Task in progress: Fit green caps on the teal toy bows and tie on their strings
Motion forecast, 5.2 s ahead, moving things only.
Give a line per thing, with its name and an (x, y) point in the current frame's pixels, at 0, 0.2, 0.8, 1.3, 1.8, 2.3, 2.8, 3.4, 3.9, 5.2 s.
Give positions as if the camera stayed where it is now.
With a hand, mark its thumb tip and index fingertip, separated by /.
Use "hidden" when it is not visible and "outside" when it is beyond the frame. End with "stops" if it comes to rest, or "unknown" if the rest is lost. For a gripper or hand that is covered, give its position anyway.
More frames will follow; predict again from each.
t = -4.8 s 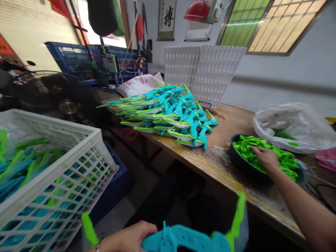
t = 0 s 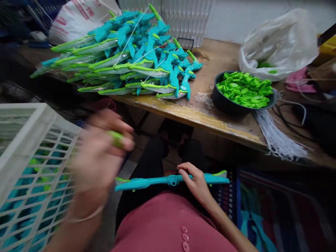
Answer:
teal toy bow with green tips: (173, 181) (174, 179) (173, 180) (174, 180) (184, 174) (191, 172) (185, 176) (185, 167) (185, 168) hidden
small green cap: hidden (165, 175) (188, 172) (190, 180) (189, 177) (210, 176) (191, 178) (187, 170) (187, 172) hidden
right hand: (180, 169)/(177, 170) (173, 177)/(171, 170) (189, 172)/(190, 171) (193, 181)/(192, 180) (192, 182)/(193, 181) (212, 182)/(213, 180) (198, 182)/(195, 180) (191, 174)/(193, 180) (190, 174)/(187, 172) (255, 88)/(256, 89)

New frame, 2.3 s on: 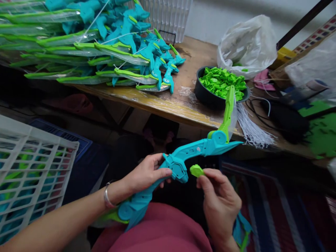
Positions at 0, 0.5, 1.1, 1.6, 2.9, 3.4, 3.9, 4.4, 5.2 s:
teal toy bow with green tips: (176, 169) (170, 175) (170, 165) (170, 165) hidden (144, 144) (144, 152) (140, 154) (141, 164)
small green cap: (196, 171) (177, 176) (172, 167) (172, 170) hidden hidden hidden hidden hidden
small green cap: hidden hidden hidden hidden hidden (156, 136) (149, 152) (144, 154) (143, 171)
left hand: (176, 172)/(173, 169) (170, 176)/(167, 174) (172, 171)/(168, 166) (171, 171)/(168, 168) unknown
right hand: (198, 177)/(200, 175) (184, 178)/(181, 177) (176, 171)/(178, 177) (175, 171)/(173, 169) (232, 82)/(232, 84) (162, 142)/(158, 136) (154, 160)/(149, 157) (153, 166)/(144, 164) (142, 175)/(151, 151)

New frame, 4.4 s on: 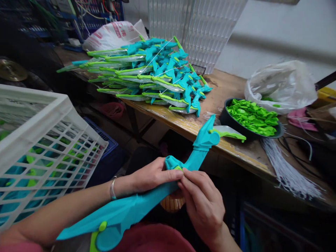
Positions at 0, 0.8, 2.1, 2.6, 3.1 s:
teal toy bow with green tips: (174, 168) (173, 178) (168, 181) (167, 184) (176, 204)
small green cap: hidden hidden (167, 182) (164, 182) (174, 204)
small green cap: (178, 169) (175, 185) hidden hidden hidden
white string: hidden hidden hidden (247, 148) (174, 178)
left hand: (186, 173)/(175, 181) (179, 189)/(186, 178) (162, 184)/(168, 164) (163, 199)/(172, 189) (171, 221)/(173, 216)
right hand: (184, 182)/(179, 178) (175, 189)/(182, 168) (271, 155)/(272, 156) (241, 164)/(239, 167) (184, 181)/(171, 180)

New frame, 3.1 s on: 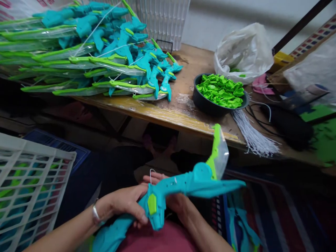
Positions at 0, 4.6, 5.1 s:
teal toy bow with green tips: (154, 204) (134, 209) (103, 224)
white string: (151, 175) hidden outside
left hand: (148, 226)/(154, 215) (29, 210)/(26, 205) (29, 235)/(14, 218)

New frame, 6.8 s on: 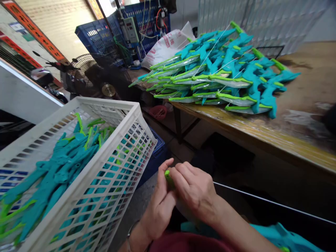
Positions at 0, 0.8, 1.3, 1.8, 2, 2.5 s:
teal toy bow with green tips: (278, 238) (266, 200) (263, 192) (249, 199) (262, 200) (276, 213)
white string: (268, 201) (267, 177) (262, 174) (254, 179) (259, 179) (279, 192)
left hand: (177, 184)/(171, 162) (182, 163)/(183, 168) (184, 160)/(185, 170) (177, 160)/(177, 173) (181, 161)/(181, 174) (187, 165)/(186, 174)
right hand: (173, 178)/(170, 179) (187, 166)/(187, 169) (185, 162)/(192, 170) (186, 164)/(182, 166) (190, 161)/(186, 167) (193, 160)/(192, 168)

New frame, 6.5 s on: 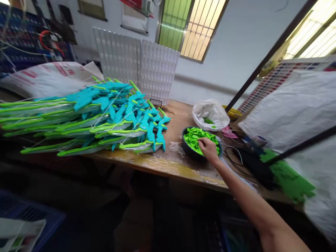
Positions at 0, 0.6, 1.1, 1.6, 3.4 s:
teal toy bow with green tips: hidden (147, 188) (144, 224) (164, 239) hidden
small green cap: hidden hidden (166, 221) (175, 251) hidden
right hand: (198, 142)/(196, 143) (195, 133)/(196, 137) (169, 223)/(168, 211) outside/(181, 251) (195, 140)/(197, 141)

